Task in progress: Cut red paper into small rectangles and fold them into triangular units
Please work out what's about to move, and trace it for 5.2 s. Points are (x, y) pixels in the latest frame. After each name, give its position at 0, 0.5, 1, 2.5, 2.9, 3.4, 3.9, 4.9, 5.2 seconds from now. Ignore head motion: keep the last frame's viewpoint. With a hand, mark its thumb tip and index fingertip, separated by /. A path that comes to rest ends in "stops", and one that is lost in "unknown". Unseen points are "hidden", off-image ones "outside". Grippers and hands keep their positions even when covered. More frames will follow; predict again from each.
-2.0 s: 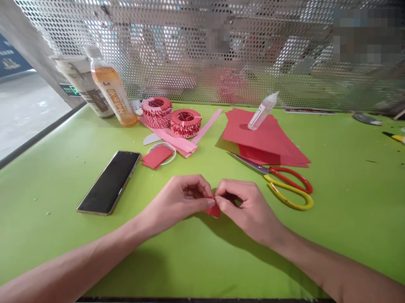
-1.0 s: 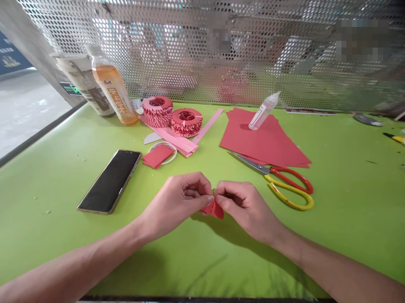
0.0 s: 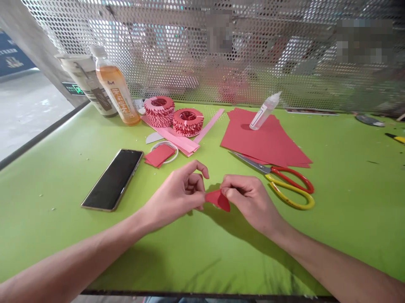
folded red paper triangle: (218, 199) (218, 206) (210, 196) (209, 201) (206, 196) (206, 202) (205, 204) (212, 205) (212, 204)
left hand: (200, 198)/(206, 181) (228, 224)/(224, 202) (210, 194)/(210, 180) (208, 193)/(211, 185) (210, 196)/(215, 187) (209, 194)/(211, 196) (210, 195)/(210, 198) unknown
right hand: (224, 190)/(231, 205) (213, 198)/(220, 212) (207, 192)/(221, 207) (203, 200)/(225, 214) (205, 202)/(225, 214) (210, 195)/(217, 210) (207, 196)/(216, 208) (214, 194)/(226, 207) (214, 193)/(227, 207)

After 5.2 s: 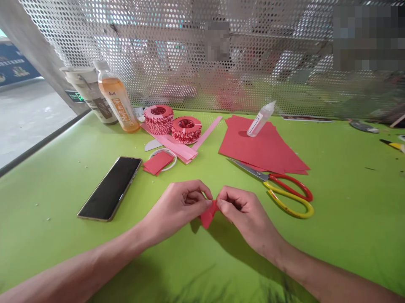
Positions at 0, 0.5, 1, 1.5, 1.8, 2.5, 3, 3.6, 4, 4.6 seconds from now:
folded red paper triangle: (209, 213) (202, 213) (204, 208) (205, 205) (207, 204) (210, 205) (216, 205) stops
left hand: (212, 202)/(212, 205) (211, 200)/(210, 194) (208, 203)/(208, 189) (209, 208)/(215, 198) (209, 207)/(212, 194) (208, 202)/(214, 194) (205, 214)/(218, 211) (215, 213)/(219, 200) (213, 210)/(216, 195) (212, 207)/(216, 195)
right hand: (211, 202)/(224, 216) (212, 207)/(213, 220) (211, 204)/(216, 219) (205, 211)/(219, 207) (207, 207)/(215, 208) (205, 205)/(224, 217) (206, 201)/(225, 215) (208, 201)/(225, 218) (208, 202)/(227, 221) (205, 204)/(221, 220)

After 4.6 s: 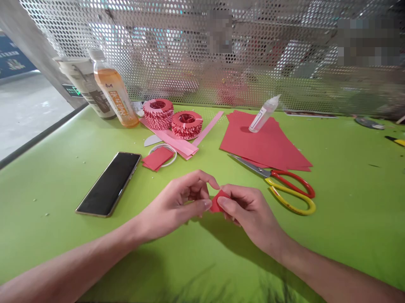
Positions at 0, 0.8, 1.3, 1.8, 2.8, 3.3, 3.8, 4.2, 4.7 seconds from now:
left hand: (213, 204)/(218, 192) (204, 208)/(223, 214) (212, 207)/(219, 212) (210, 197)/(205, 191) (211, 202)/(211, 203) (213, 202)/(216, 197) (211, 205)/(218, 205) (215, 203)/(214, 206) (218, 202)/(214, 206)
right hand: (206, 201)/(222, 216) (208, 198)/(222, 213) (208, 198)/(220, 214) (208, 204)/(222, 220) (212, 205)/(216, 206) (209, 203)/(218, 201) (203, 213)/(212, 200) (204, 211)/(215, 206) (204, 210)/(215, 207)

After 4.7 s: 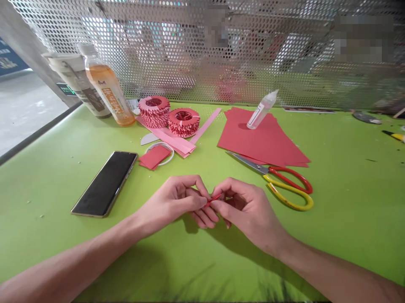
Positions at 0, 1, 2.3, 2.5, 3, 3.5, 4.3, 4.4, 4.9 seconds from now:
folded red paper triangle: (213, 200) (214, 200) (214, 200) (214, 200) (214, 200) (214, 200) (218, 193) stops
left hand: (215, 200)/(211, 204) (212, 202)/(212, 207) (213, 202)/(211, 205) (213, 202)/(211, 206) (213, 202)/(211, 206) (215, 204)/(211, 207) (209, 204)/(216, 206) (210, 206)/(215, 201) (208, 197)/(211, 202)

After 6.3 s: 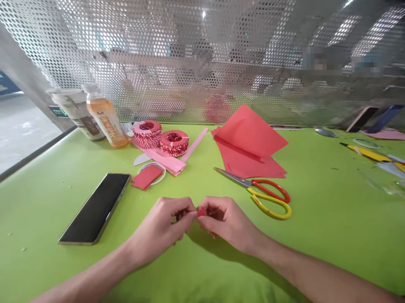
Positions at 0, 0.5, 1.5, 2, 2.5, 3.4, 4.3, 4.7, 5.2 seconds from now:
folded red paper triangle: (202, 212) (201, 200) (177, 135) hidden hidden hidden hidden hidden hidden
small red paper rectangle: hidden hidden hidden hidden hidden hidden (163, 161) (200, 191) (207, 209)
stack of small red paper rectangles: (147, 176) (154, 172) (150, 174) (149, 170) (140, 156) (154, 174) (157, 181) stops
thin white tape ring: (153, 173) (153, 173) (153, 173) (153, 173) (153, 173) (174, 158) (158, 175) stops
left hand: (195, 214)/(191, 229) (156, 178)/(156, 169) (150, 171)/(149, 163) (151, 170)/(155, 159) (141, 161)/(143, 141) (152, 161)/(152, 158) (160, 156)/(165, 170) (198, 192)/(199, 191) (192, 204)/(200, 207)
right hand: (187, 224)/(200, 223) (193, 206)/(203, 209) (171, 131)/(176, 131) (185, 165)/(189, 157) (180, 186)/(179, 179) (178, 166)/(179, 168) (179, 163)/(182, 178) (199, 188)/(210, 194) (206, 200)/(211, 205)

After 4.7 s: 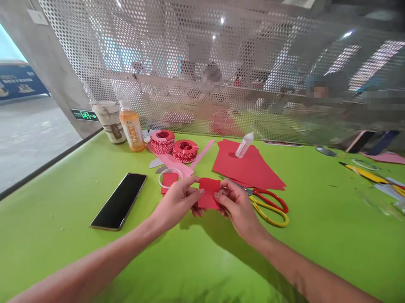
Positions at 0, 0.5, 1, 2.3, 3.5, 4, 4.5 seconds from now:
small red paper rectangle: (209, 194) (214, 209) (209, 210) (207, 210) (204, 208) (210, 208) (203, 199)
left hand: (208, 193)/(208, 193) (202, 203)/(209, 206) (210, 202)/(207, 206) (206, 206)/(206, 209) (199, 202)/(200, 211) (193, 202)/(197, 210) (199, 193)/(198, 202)
right hand: (208, 190)/(217, 197) (213, 201)/(217, 206) (208, 202)/(209, 204) (207, 208)/(210, 204) (210, 200)/(214, 206) (213, 200)/(220, 212) (211, 197)/(219, 206)

